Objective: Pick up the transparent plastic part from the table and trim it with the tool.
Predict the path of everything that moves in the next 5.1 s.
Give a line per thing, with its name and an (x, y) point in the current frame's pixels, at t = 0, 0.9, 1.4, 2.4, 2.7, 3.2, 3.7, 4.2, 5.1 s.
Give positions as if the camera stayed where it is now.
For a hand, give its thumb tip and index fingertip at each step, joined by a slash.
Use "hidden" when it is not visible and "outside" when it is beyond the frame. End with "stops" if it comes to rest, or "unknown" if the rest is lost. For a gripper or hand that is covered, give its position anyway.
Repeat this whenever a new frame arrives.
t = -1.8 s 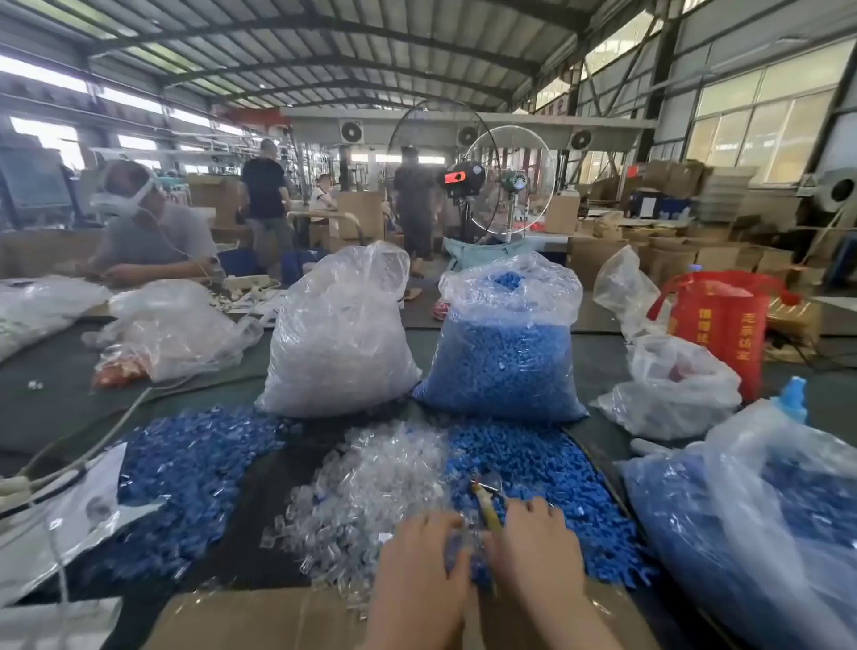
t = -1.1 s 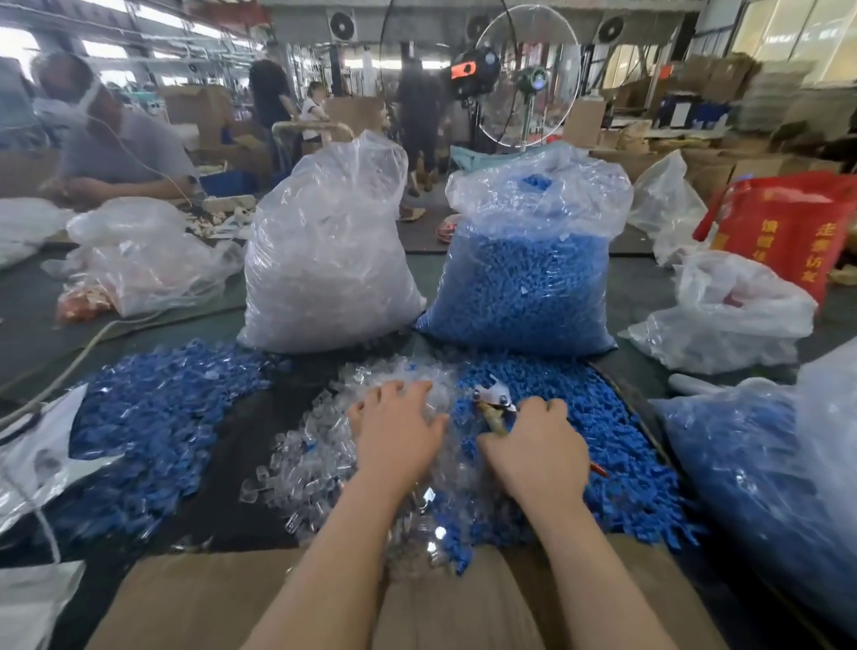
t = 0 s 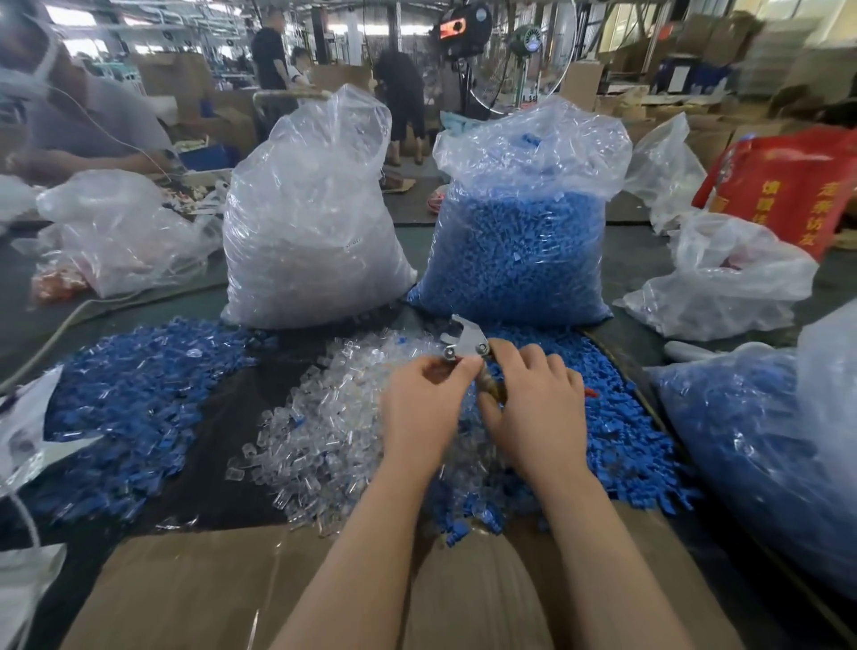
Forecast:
metal cutting pliers with taped handle: (482, 369) (493, 404) (488, 408) (489, 362) (480, 364) (482, 362) (476, 367) (479, 368) (467, 368)
left hand: (476, 353)/(474, 365) (440, 418)/(427, 402) (414, 413)/(415, 392) (418, 394)/(426, 377) (428, 394)/(428, 380) (423, 382)/(413, 375) (433, 390)/(426, 382) (436, 388)/(429, 382) (415, 383)/(413, 378)
right hand: (481, 388)/(494, 342) (512, 426)/(525, 414) (510, 431)/(517, 423) (487, 390)/(487, 380) (473, 384)/(469, 381) (459, 373)/(469, 391) (453, 383)/(457, 394) (451, 379)/(457, 391) (449, 385)/(454, 398)

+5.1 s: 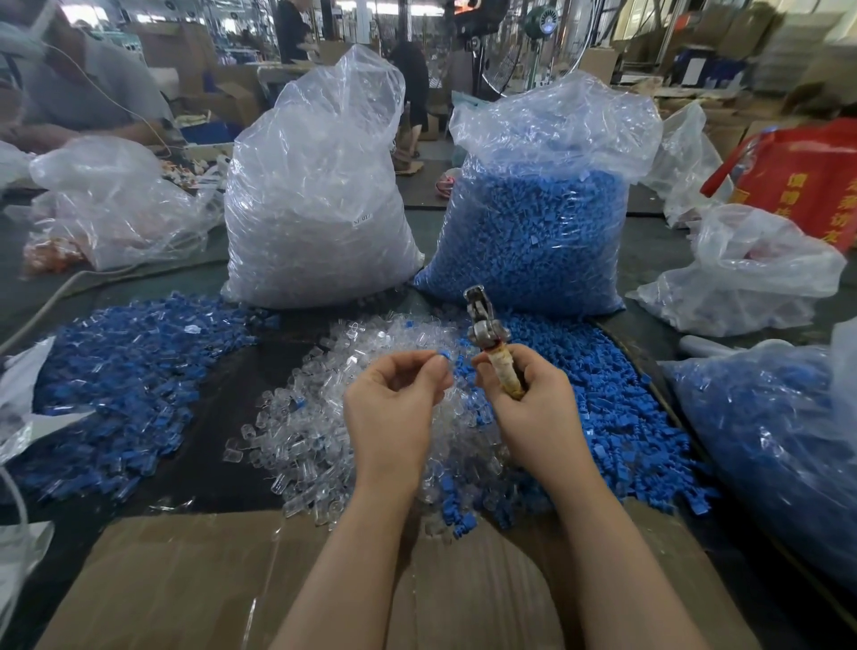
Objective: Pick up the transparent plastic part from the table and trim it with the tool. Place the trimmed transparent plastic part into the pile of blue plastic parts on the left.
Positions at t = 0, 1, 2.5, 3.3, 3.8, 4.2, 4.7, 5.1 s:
metal cutting pliers with taped handle: (494, 348) (475, 380) (524, 383) (522, 385) (522, 355) (515, 347) (504, 345) (501, 345)
small transparent plastic part: (441, 358) (430, 353) (222, 385) stops
small transparent plastic part: hidden hidden hidden hidden (413, 369) (447, 374) (461, 364) (456, 359)
left hand: (440, 362)/(438, 357) (429, 361)/(429, 351) (394, 379)/(375, 355) (415, 386)/(417, 385) (414, 379)/(430, 362) (451, 386)/(450, 368) (466, 369)/(463, 358) (455, 357)/(450, 364)
right hand: (475, 365)/(480, 379) (475, 407)/(481, 407) (543, 411)/(556, 407) (540, 411)/(551, 403) (530, 393)/(535, 373) (506, 368)/(512, 367) (479, 370)/(479, 367) (469, 373)/(477, 370)

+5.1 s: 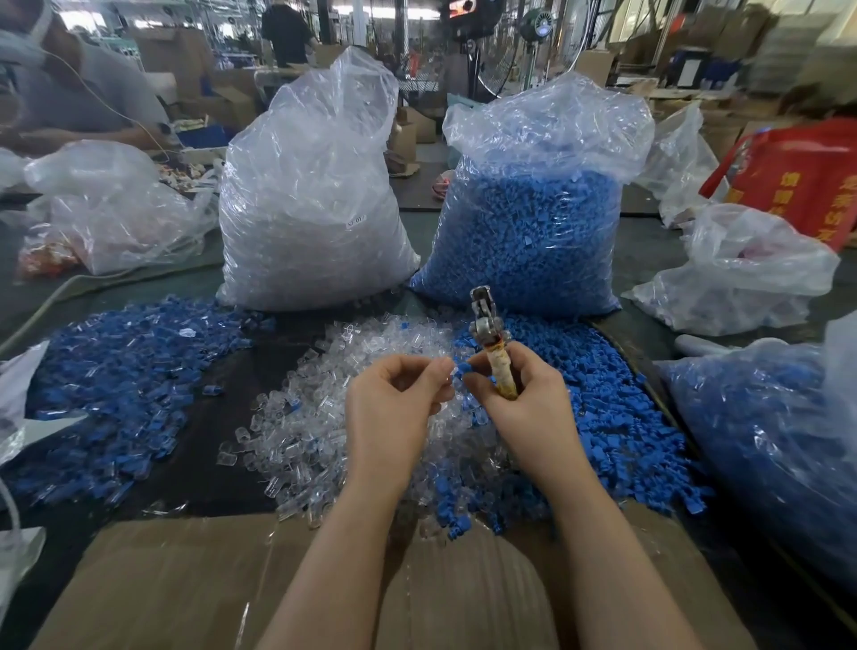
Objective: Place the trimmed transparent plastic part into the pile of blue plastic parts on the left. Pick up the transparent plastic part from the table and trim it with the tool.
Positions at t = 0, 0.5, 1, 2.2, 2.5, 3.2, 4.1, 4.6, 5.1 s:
metal cutting pliers with taped handle: (494, 347) (490, 348) (510, 340) (496, 342) (490, 347) (482, 379) (497, 370) (540, 382) (527, 389)
small transparent plastic part: (449, 362) (454, 371) (459, 367) (460, 363) (448, 362) (439, 352) (307, 347) (180, 405) hidden
small blue plastic insert: (465, 369) (462, 370) (475, 360) (468, 359) (453, 359) (443, 349) (313, 344) (182, 399) hidden
left hand: (448, 360)/(443, 366) (456, 372)/(452, 369) (458, 372)/(452, 366) (469, 370)/(467, 358) (448, 363)/(445, 360) (438, 360)/(437, 351) (307, 350)/(305, 342) (185, 415)/(160, 405) (398, 389)/(391, 370)
right hand: (462, 375)/(470, 373) (462, 374)/(467, 370) (477, 370)/(480, 363) (470, 368)/(475, 374) (471, 375)/(466, 373) (473, 409)/(475, 400) (498, 392)/(500, 388) (553, 402)/(565, 404) (540, 410)/(552, 403)

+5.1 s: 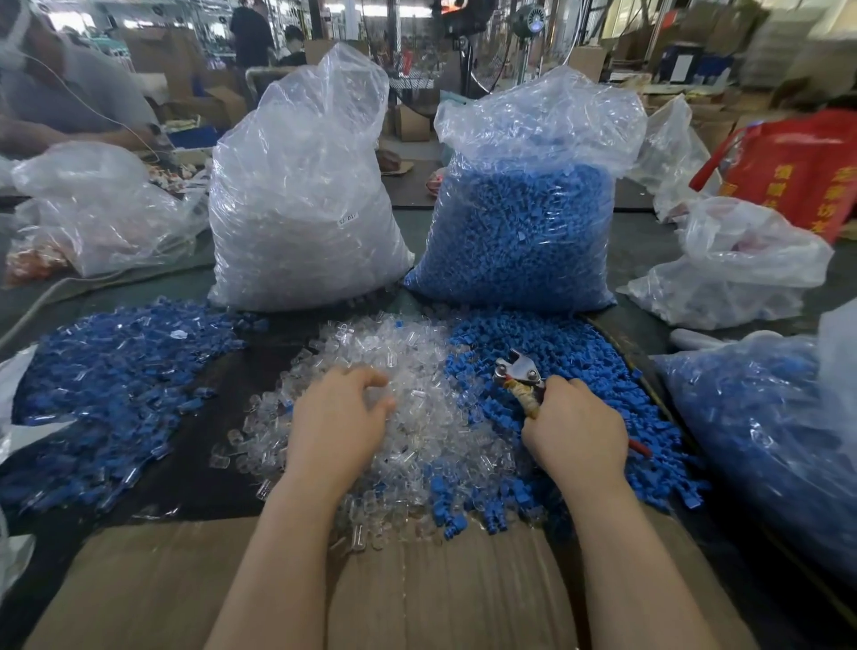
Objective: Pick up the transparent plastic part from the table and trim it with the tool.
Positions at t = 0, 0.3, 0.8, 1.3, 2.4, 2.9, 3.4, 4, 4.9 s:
metal cutting pliers with taped handle: (522, 386) (523, 387) (516, 395) (512, 398) (512, 335) (509, 339) (494, 340) (482, 367) (475, 379)
small transparent plastic part: hidden (396, 381) (403, 365) (422, 361) (451, 358) (460, 357) (458, 353) (431, 348) (434, 351)
small blue plastic insert: hidden hidden hidden hidden (469, 355) (469, 353) (463, 350) (433, 344) (438, 347)
left hand: (392, 389)/(385, 370) (397, 382)/(391, 365) (401, 372)/(405, 354) (417, 377)/(419, 359) (449, 364)/(447, 361) (456, 361)/(457, 356) (462, 354)/(461, 347) (429, 351)/(425, 347) (433, 357)/(431, 350)
right hand: (536, 408)/(548, 400) (539, 410)/(550, 402) (535, 417)/(545, 416) (533, 417)/(541, 423) (474, 358)/(475, 354) (471, 354)/(478, 357) (468, 354)/(472, 362) (468, 394)/(469, 388) (479, 412)/(466, 410)

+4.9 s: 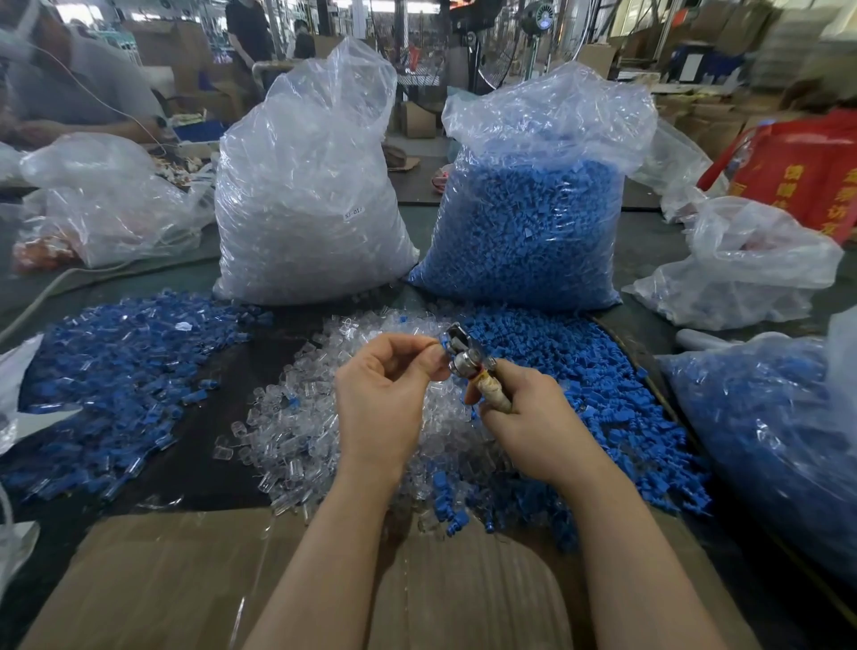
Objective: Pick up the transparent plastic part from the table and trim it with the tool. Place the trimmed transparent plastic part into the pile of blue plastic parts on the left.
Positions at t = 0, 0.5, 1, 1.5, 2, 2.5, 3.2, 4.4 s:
metal cutting pliers with taped handle: (481, 375) (481, 373) (478, 373) (515, 364) (535, 380) (526, 385) (529, 351) (521, 341)
small transparent plastic part: (441, 346) (442, 344) (436, 343) (174, 400) hidden hidden hidden hidden
small transparent plastic part: hidden hidden hidden hidden hidden (387, 384) (415, 355) (467, 350)
small blue plastic insert: (445, 342) (446, 340) (440, 337) (176, 394) hidden hidden hidden hidden
left hand: (439, 352)/(438, 345) (441, 349)/(439, 343) (433, 347)/(434, 343) (169, 402)/(163, 400) (301, 383)/(278, 370) (387, 380)/(389, 373) (422, 355)/(411, 357) (473, 357)/(461, 344)
right hand: (484, 408)/(471, 406) (485, 407)/(475, 398) (482, 400)/(476, 400) (521, 386)/(533, 387) (546, 406)/(561, 400) (536, 407)/(549, 400) (519, 365)/(531, 369) (484, 347)/(494, 352)

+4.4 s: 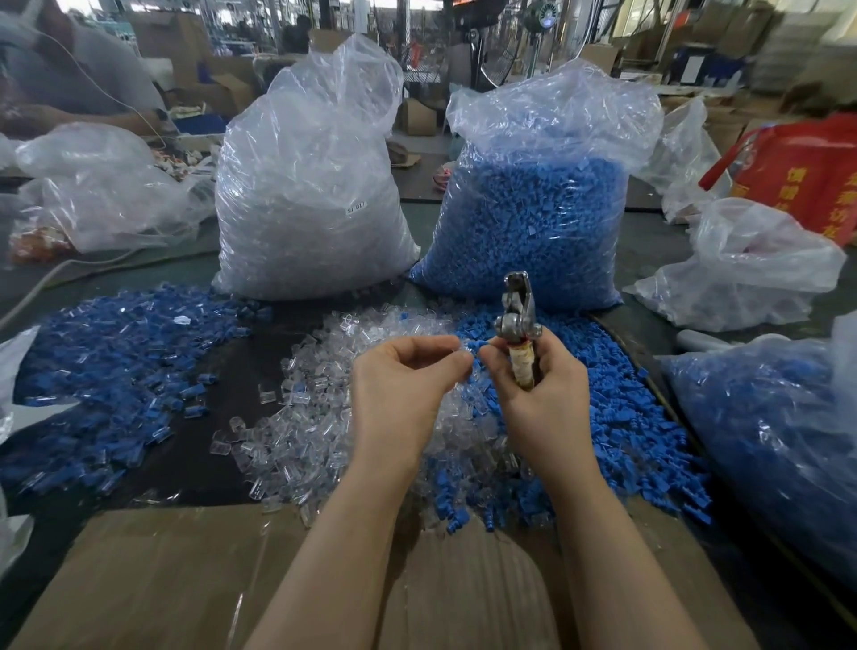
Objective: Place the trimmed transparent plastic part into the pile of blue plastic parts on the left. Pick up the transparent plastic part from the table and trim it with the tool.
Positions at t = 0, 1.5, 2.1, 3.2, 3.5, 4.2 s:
metal cutting pliers with taped handle: (520, 340) (485, 372) (480, 372) (538, 377) (530, 386) (527, 386)
small transparent plastic part: (465, 348) (444, 346) (440, 344) hidden hidden hidden
small transparent plastic part: hidden hidden hidden hidden (318, 390) (433, 357)
left hand: (471, 356)/(459, 343) (443, 353)/(442, 342) (439, 351)/(438, 340) (259, 401)/(279, 390) (315, 387)/(319, 387) (432, 363)/(431, 352)
right hand: (482, 346)/(492, 351) (473, 397)/(469, 386) (483, 402)/(471, 395) (548, 398)/(561, 398) (540, 407)/(555, 406) (542, 409)/(555, 415)

